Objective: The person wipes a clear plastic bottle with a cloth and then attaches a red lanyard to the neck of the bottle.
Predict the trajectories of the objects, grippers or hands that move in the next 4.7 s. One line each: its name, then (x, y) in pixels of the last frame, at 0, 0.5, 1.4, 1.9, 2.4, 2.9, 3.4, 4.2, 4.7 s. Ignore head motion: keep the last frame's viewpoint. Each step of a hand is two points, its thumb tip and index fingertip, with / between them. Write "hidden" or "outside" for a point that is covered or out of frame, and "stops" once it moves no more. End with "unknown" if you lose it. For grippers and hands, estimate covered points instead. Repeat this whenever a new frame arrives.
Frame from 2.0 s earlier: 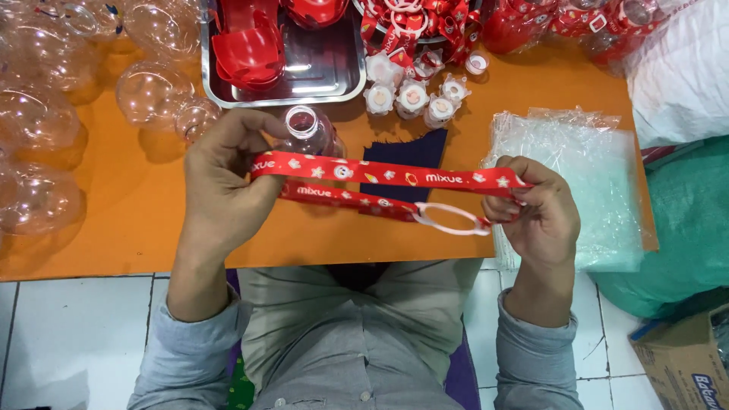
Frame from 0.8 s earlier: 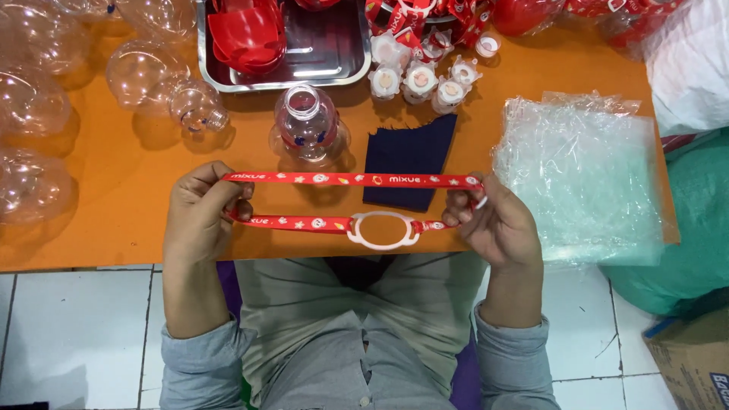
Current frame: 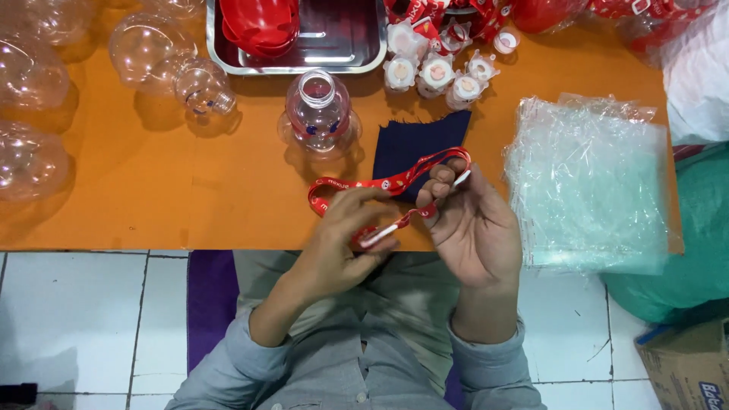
red lanyard with white ring: (387, 196) (399, 192) (432, 190) (447, 218) (442, 234) (432, 227) (421, 218) (399, 223) (365, 217)
left hand: (398, 242)/(398, 212) (337, 189)/(348, 215) (439, 229)/(469, 178) (423, 198)/(402, 144) (413, 203)/(420, 210) (392, 205)/(424, 192) (407, 194)/(430, 180) (388, 183)/(371, 196) (334, 171)/(311, 183)
right hand: (474, 173)/(457, 167) (503, 178)/(488, 170) (414, 218)/(469, 162) (497, 178)/(444, 193) (511, 197)/(465, 211) (518, 200)/(483, 186) (490, 180)/(472, 169) (417, 195)/(420, 204) (377, 165)/(385, 185)

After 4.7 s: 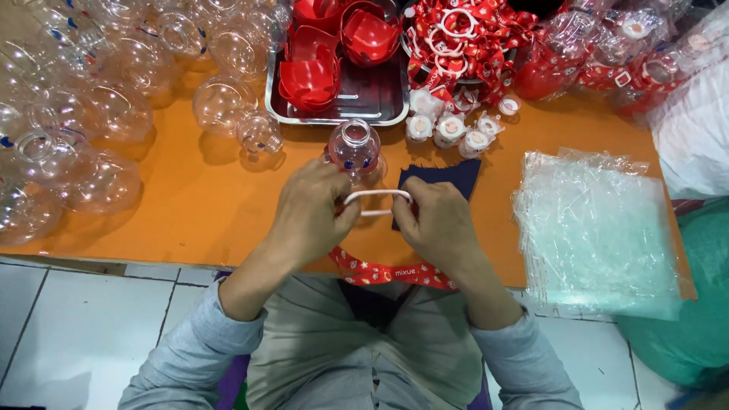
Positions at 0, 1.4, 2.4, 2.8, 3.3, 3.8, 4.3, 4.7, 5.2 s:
red lanyard with white ring: (385, 241) (362, 207) (367, 209) (361, 210) (359, 209) (362, 207) (364, 207) (366, 210) (366, 214)
left hand: (360, 200)/(341, 209) (329, 147)/(323, 158) (331, 148)/(330, 162) (317, 168)/(303, 175) (324, 162)/(308, 173) (332, 157)/(322, 176) (333, 175)/(326, 170) (324, 158)/(325, 169) (331, 162)/(325, 177)
right hand: (397, 198)/(403, 215) (380, 153)/(379, 164) (381, 142)/(379, 146) (379, 143)/(381, 149) (378, 152)/(379, 155) (376, 151)/(377, 156) (381, 147)/(382, 154) (379, 150)/(379, 155) (389, 151)/(390, 155)

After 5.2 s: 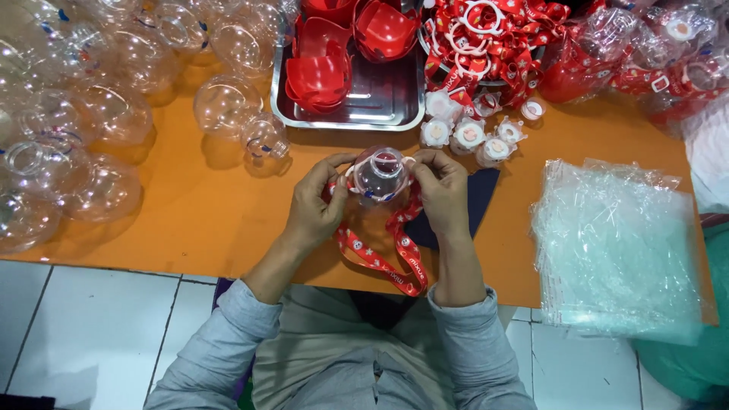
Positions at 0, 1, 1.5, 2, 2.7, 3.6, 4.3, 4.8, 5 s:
red lanyard with white ring: (382, 230) (383, 238) (394, 241) (397, 231) (390, 230) (377, 236) (388, 234) (397, 193) (394, 205)
left hand: (346, 175)/(339, 190) (358, 168)/(356, 178) (405, 218)/(387, 121) (408, 197)/(384, 134) (368, 201)/(353, 146) (355, 184)/(352, 193) (329, 185)/(329, 164) (295, 175)/(302, 154) (313, 194)/(303, 163)
right hand: (408, 162)/(408, 167) (359, 194)/(388, 134) (411, 193)/(424, 140) (440, 186)/(428, 175) (377, 203)/(411, 121) (363, 206)/(399, 132) (456, 196)/(459, 181) (487, 182)/(493, 168) (476, 189)/(496, 168)

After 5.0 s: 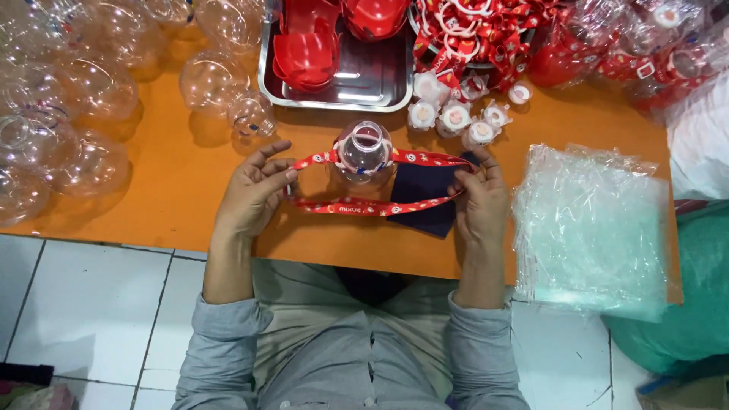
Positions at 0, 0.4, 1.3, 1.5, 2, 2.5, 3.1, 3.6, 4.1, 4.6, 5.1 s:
red lanyard with white ring: (376, 188) (365, 189) (377, 185) (379, 202) (397, 145) (375, 131) (373, 135) (376, 132) (379, 129) (373, 143) (375, 133)
left hand: (296, 176)/(288, 145) (314, 211)/(322, 189) (341, 228)/(346, 195) (376, 247)/(369, 197) (311, 149)/(311, 152) (307, 132)/(304, 123) (296, 133)/(302, 126) (281, 130)/(300, 117) (307, 143)/(304, 107) (279, 144)/(291, 120) (283, 130)/(292, 117)
right hand: (456, 173)/(476, 153) (387, 216)/(391, 200) (415, 206)/(410, 206) (434, 227)/(424, 235) (460, 126)/(460, 118) (432, 106)/(435, 127) (436, 106)/(437, 114) (457, 96)/(453, 107) (449, 114)/(457, 88) (437, 134)/(434, 122) (458, 110)/(455, 111)

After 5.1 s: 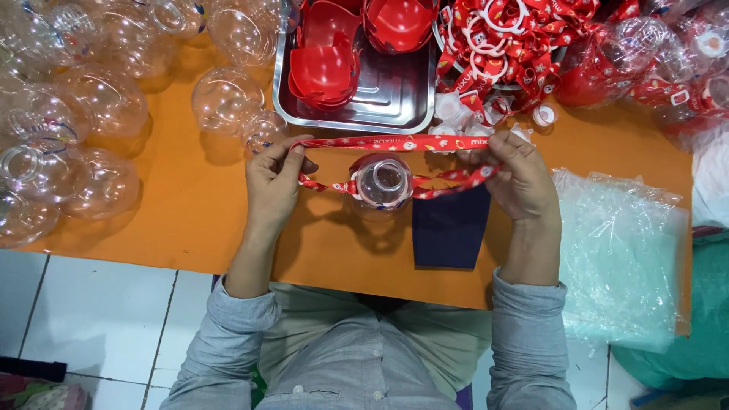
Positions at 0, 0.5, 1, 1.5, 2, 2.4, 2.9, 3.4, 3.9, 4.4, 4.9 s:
left hand: (299, 151)/(309, 136) (308, 149)/(316, 139) (299, 146)/(313, 133) (299, 141)/(312, 133) (291, 145)/(305, 127) (288, 157)/(305, 132) (299, 177)/(305, 160) (315, 200)/(332, 170) (336, 190)/(334, 169) (315, 155)/(329, 157) (308, 146)/(321, 154)
right hand: (487, 140)/(484, 141) (493, 142)/(495, 134) (494, 141)/(506, 116) (496, 151)/(478, 156) (501, 145)/(497, 136) (501, 160)/(496, 142) (490, 170)/(492, 157) (491, 167)/(492, 160) (505, 161)/(501, 146) (487, 150)/(483, 152) (449, 179)/(462, 160)

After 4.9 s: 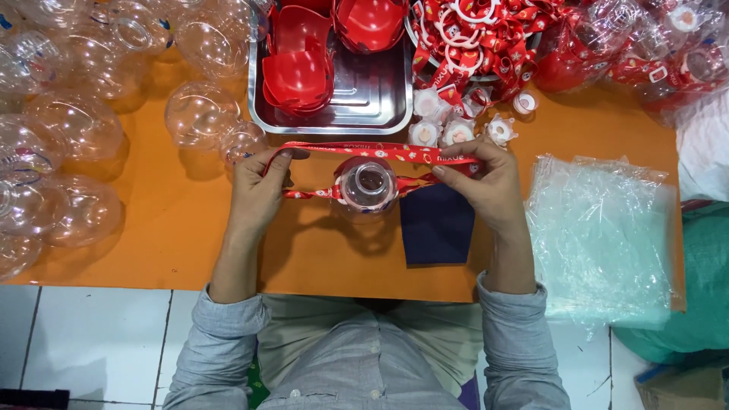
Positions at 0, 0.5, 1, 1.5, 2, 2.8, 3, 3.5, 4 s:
red lanyard with white ring: (374, 165) (376, 163) (373, 167) (368, 163) (358, 166) (372, 167) (372, 169) (399, 175) (406, 153)
left hand: (288, 151)/(301, 159) (290, 150)/(302, 158) (290, 152)/(303, 159) (285, 150)/(298, 154) (281, 149)/(296, 158) (268, 164)/(287, 162) (273, 182)/(269, 157) (447, 157)/(456, 125) (431, 121)/(433, 109)
right hand: (432, 173)/(443, 153) (432, 167)/(446, 148) (451, 149)/(451, 166) (445, 159)/(442, 183) (426, 175)/(424, 191) (471, 144)/(466, 147) (466, 149)/(462, 144) (456, 135)/(462, 120) (442, 143)/(445, 128)

